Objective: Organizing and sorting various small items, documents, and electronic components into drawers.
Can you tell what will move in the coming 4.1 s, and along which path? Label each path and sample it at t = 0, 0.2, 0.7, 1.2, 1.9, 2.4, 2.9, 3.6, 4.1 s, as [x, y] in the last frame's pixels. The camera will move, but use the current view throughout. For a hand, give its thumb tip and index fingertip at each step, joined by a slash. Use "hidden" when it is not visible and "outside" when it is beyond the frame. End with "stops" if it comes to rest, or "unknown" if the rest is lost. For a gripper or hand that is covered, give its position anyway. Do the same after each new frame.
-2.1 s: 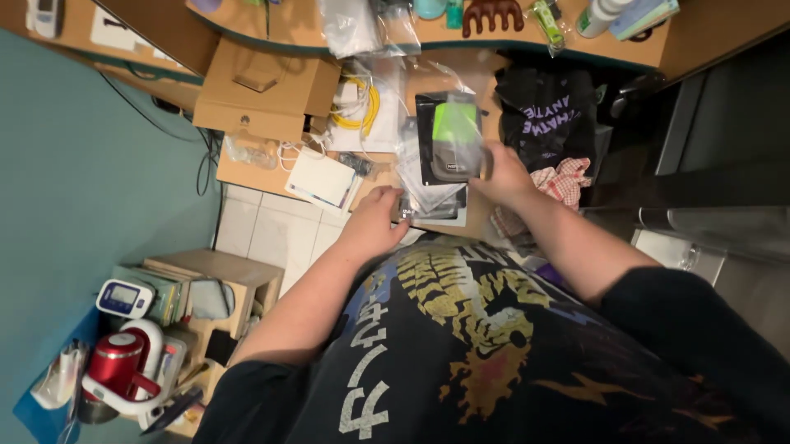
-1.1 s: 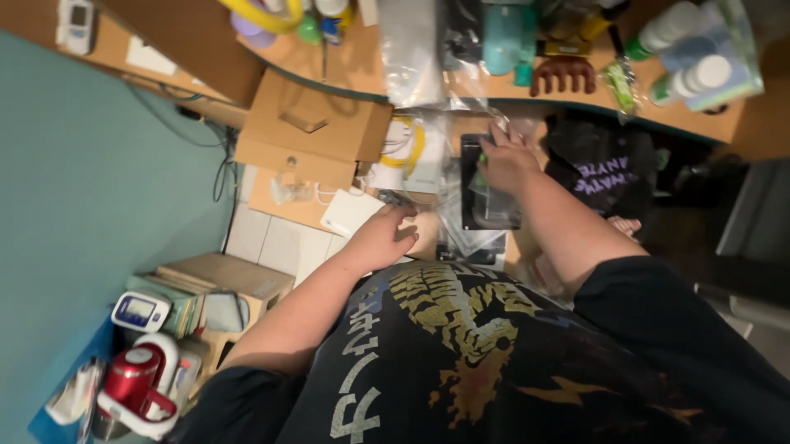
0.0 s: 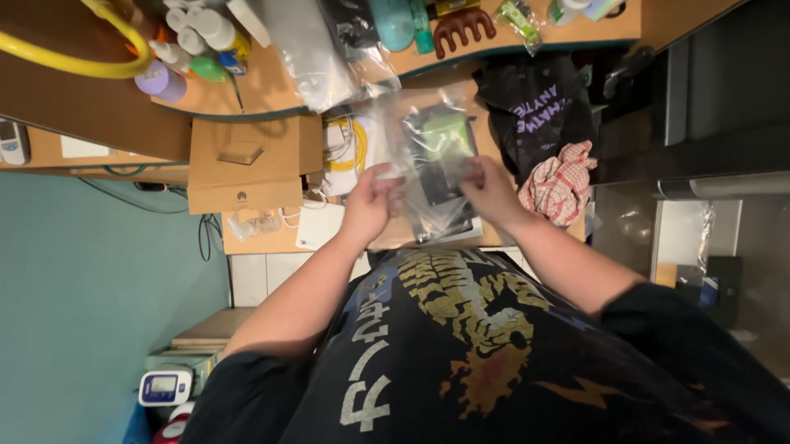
clear plastic bags: [422, 160] [409, 154] [402, 153] [412, 177] [331, 195] [356, 218] [411, 252] [390, 284] [390, 273]
left hand: [385, 190]/[390, 166] [362, 195]/[362, 179] [356, 206]/[355, 190] [377, 211]/[378, 186] [316, 238]/[300, 206] [328, 253]/[325, 209] [376, 272]/[388, 255] [355, 281]/[366, 272] [347, 288]/[358, 288]
right hand: [463, 185]/[467, 162] [470, 159]/[492, 127] [475, 151]/[480, 118] [464, 192]/[455, 170] [391, 202]/[393, 201] [350, 274]/[344, 240] [402, 306]/[392, 272] [448, 344]/[403, 313] [456, 319]/[477, 234]

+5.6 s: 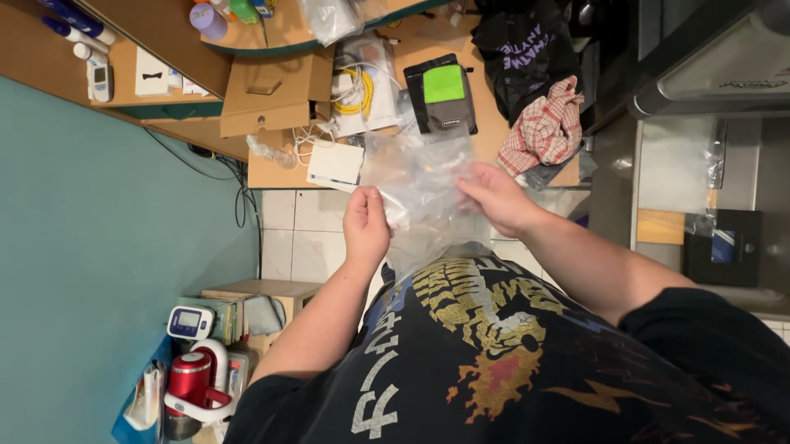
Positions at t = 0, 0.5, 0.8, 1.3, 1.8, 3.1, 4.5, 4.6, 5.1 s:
clear plastic bags: [420, 200] [419, 186] [402, 186] [392, 197] [423, 192] [427, 262] [415, 258] [417, 260] [424, 260]
left hand: [376, 193]/[384, 199] [396, 213]/[398, 221] [379, 205]/[388, 201] [368, 195]/[381, 187] [372, 212]/[393, 192] [398, 263]/[406, 270] [402, 254]/[408, 257] [401, 261]/[406, 266] [389, 272]/[404, 253]
right hand: [460, 184]/[451, 173] [450, 199]/[446, 159] [436, 197]/[429, 189] [433, 207]/[423, 210] [438, 205]/[490, 174] [456, 276]/[460, 271] [428, 257]/[427, 267] [421, 260]/[426, 262] [445, 279]/[444, 265]

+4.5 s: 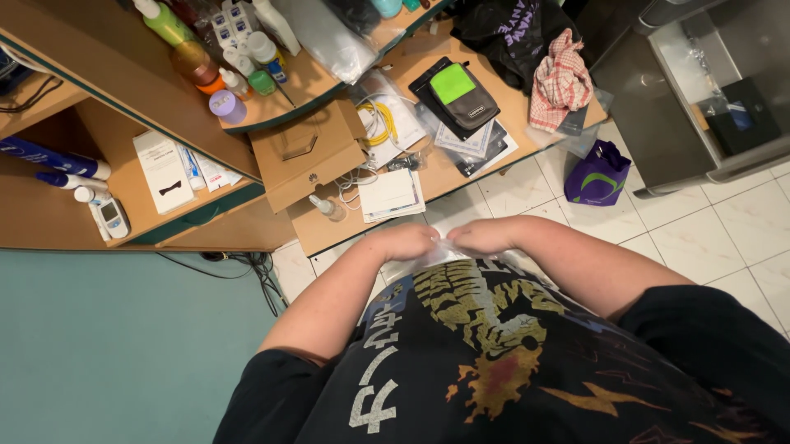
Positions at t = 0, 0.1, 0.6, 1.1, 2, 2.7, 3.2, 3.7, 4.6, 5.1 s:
clear plastic bags: [442, 249] [444, 251] [454, 245] [440, 236] [469, 126] [407, 146] [392, 167] stops
green and gray pouch: [463, 96] [463, 96] [463, 96] [463, 96] [463, 96] [463, 96] [461, 69] [476, 17] [443, 32] [443, 32]
black zip bag: [428, 94] [428, 94] [428, 94] [428, 94] [428, 94] [428, 94] [428, 94] [428, 94] [454, 84] [462, 93]
left hand: [429, 249]/[435, 251] [429, 257]/[435, 261] [424, 266]/[432, 245] [428, 265]/[421, 238] [435, 191]/[427, 156] [388, 165]/[395, 153] [377, 184]/[382, 173] stops
right hand: [455, 244]/[456, 255] [450, 248]/[453, 250] [479, 257]/[474, 245] [451, 253]/[459, 235] [506, 129]/[507, 130] [463, 146]/[453, 116] [477, 84]/[492, 51] [499, 23]/[495, 15] [480, 85]/[491, 73] [493, 80]/[491, 81]

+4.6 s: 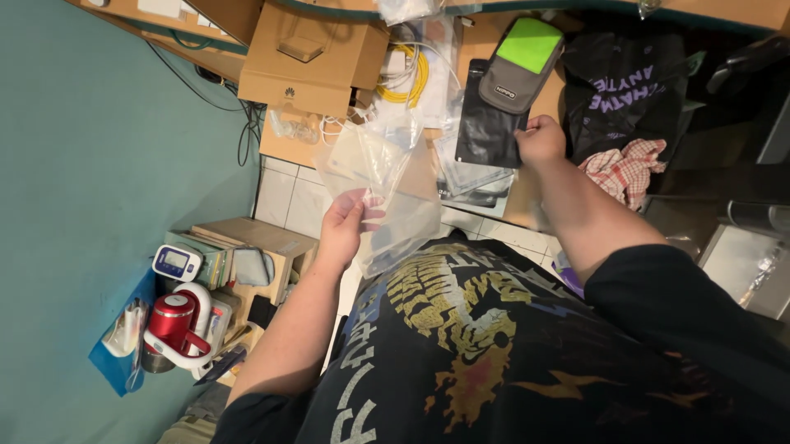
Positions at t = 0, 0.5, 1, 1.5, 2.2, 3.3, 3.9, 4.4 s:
clear plastic bags: [383, 187] [380, 189] [367, 188] [424, 207] [419, 208] [422, 209] [428, 208] [512, 248]
black zip bag: [488, 123] [486, 147] [439, 162] [374, 190] [367, 192] [369, 196] [379, 199] [466, 230]
white bordered card in clear sleeve: [465, 171] [465, 171] [465, 171] [465, 171] [465, 171] [480, 147] [509, 199] [570, 271]
left hand: [359, 203]/[368, 192] [357, 198]/[365, 186] [357, 200]/[365, 189] [356, 200]/[361, 191] [349, 202]/[356, 195] [349, 203]/[356, 194] [360, 202]/[369, 193] [440, 225]/[450, 216]
right hand: [513, 134]/[529, 128] [525, 146]/[523, 145] [467, 180]/[467, 164] [420, 187]/[431, 165] [476, 168]/[514, 142] [496, 159]/[505, 153] [545, 190]/[563, 172] [592, 278]/[599, 261]

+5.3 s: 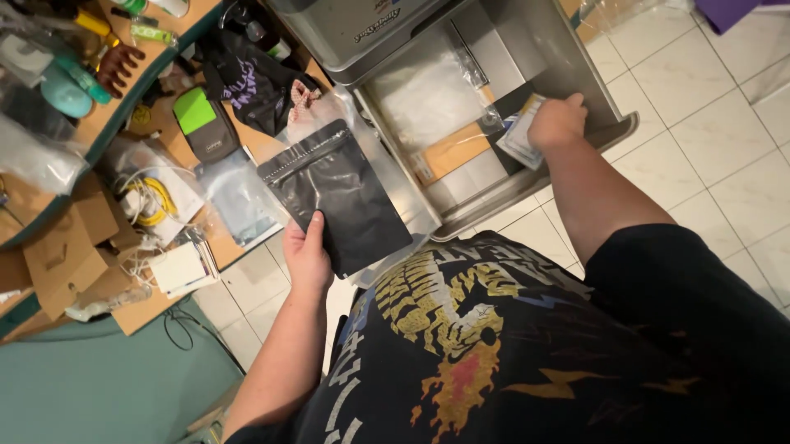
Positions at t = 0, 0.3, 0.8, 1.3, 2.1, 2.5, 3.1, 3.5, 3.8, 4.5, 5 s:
clear plastic bags: [401, 197] [391, 196] [371, 209] [322, 226] [195, 275] [180, 278] [186, 275] [98, 288] [98, 291] [88, 300] hidden
black zip bag: [336, 199] [324, 199] [310, 222] [274, 249] [150, 306] [152, 316] [152, 305] [163, 300] [129, 300] hidden hidden
white bordered card in clear sleeve: [525, 132] [509, 133] [510, 123] [483, 173] stops
stack of gray packaging sleeves: [242, 197] [242, 197] [242, 197] [242, 197] [242, 197] [258, 192] [272, 218] [151, 261] [173, 289] [166, 306] [223, 277]
left hand: [317, 215]/[322, 205] [309, 218]/[314, 209] [296, 240]/[299, 230] [261, 267]/[269, 260] [141, 327]/[146, 315] [143, 335]/[147, 325] [140, 322]/[142, 309] [157, 308]/[160, 294] [138, 317]/[162, 292] [163, 321]/[171, 298] [203, 300]/[208, 276]
right hand: [540, 120]/[542, 109] [503, 169]/[525, 115] [506, 165]/[504, 159] [404, 183]/[416, 175] [278, 207]/[308, 176] [274, 199]/[300, 167] [288, 214]/[293, 200] [195, 267]/[181, 235] [204, 285]/[196, 254] [199, 304]/[180, 245] [255, 274]/[249, 228]

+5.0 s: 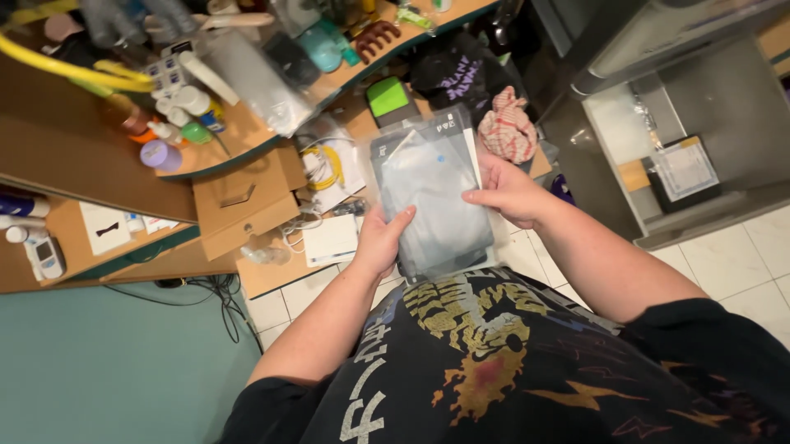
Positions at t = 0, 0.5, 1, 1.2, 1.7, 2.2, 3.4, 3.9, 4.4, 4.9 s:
stack of gray packaging sleeves: [432, 194] [556, 146] [659, 108] [655, 103] [594, 70] [577, 81] hidden hidden hidden hidden
stack of white booklets: [331, 241] [331, 241] [331, 241] [331, 241] [331, 241] [331, 241] [331, 241] [336, 210] [350, 222] [355, 217]
left hand: [411, 209]/[411, 193] [508, 163]/[498, 150] [613, 144]/[593, 112] [623, 138]/[580, 113] [583, 147]/[585, 120] [625, 108]/[611, 61] [364, 236]/[352, 211] [337, 225]/[307, 217] [346, 237]/[325, 232] [349, 235]/[331, 230]
right hand: [465, 197]/[456, 159] [563, 165]/[561, 126] [668, 125]/[663, 97] [661, 122]/[656, 96] [612, 60]/[628, 37] [587, 79]/[607, 50] [415, 225]/[403, 210] [361, 218]/[379, 191] [367, 220]/[376, 223] [371, 213]/[383, 199]

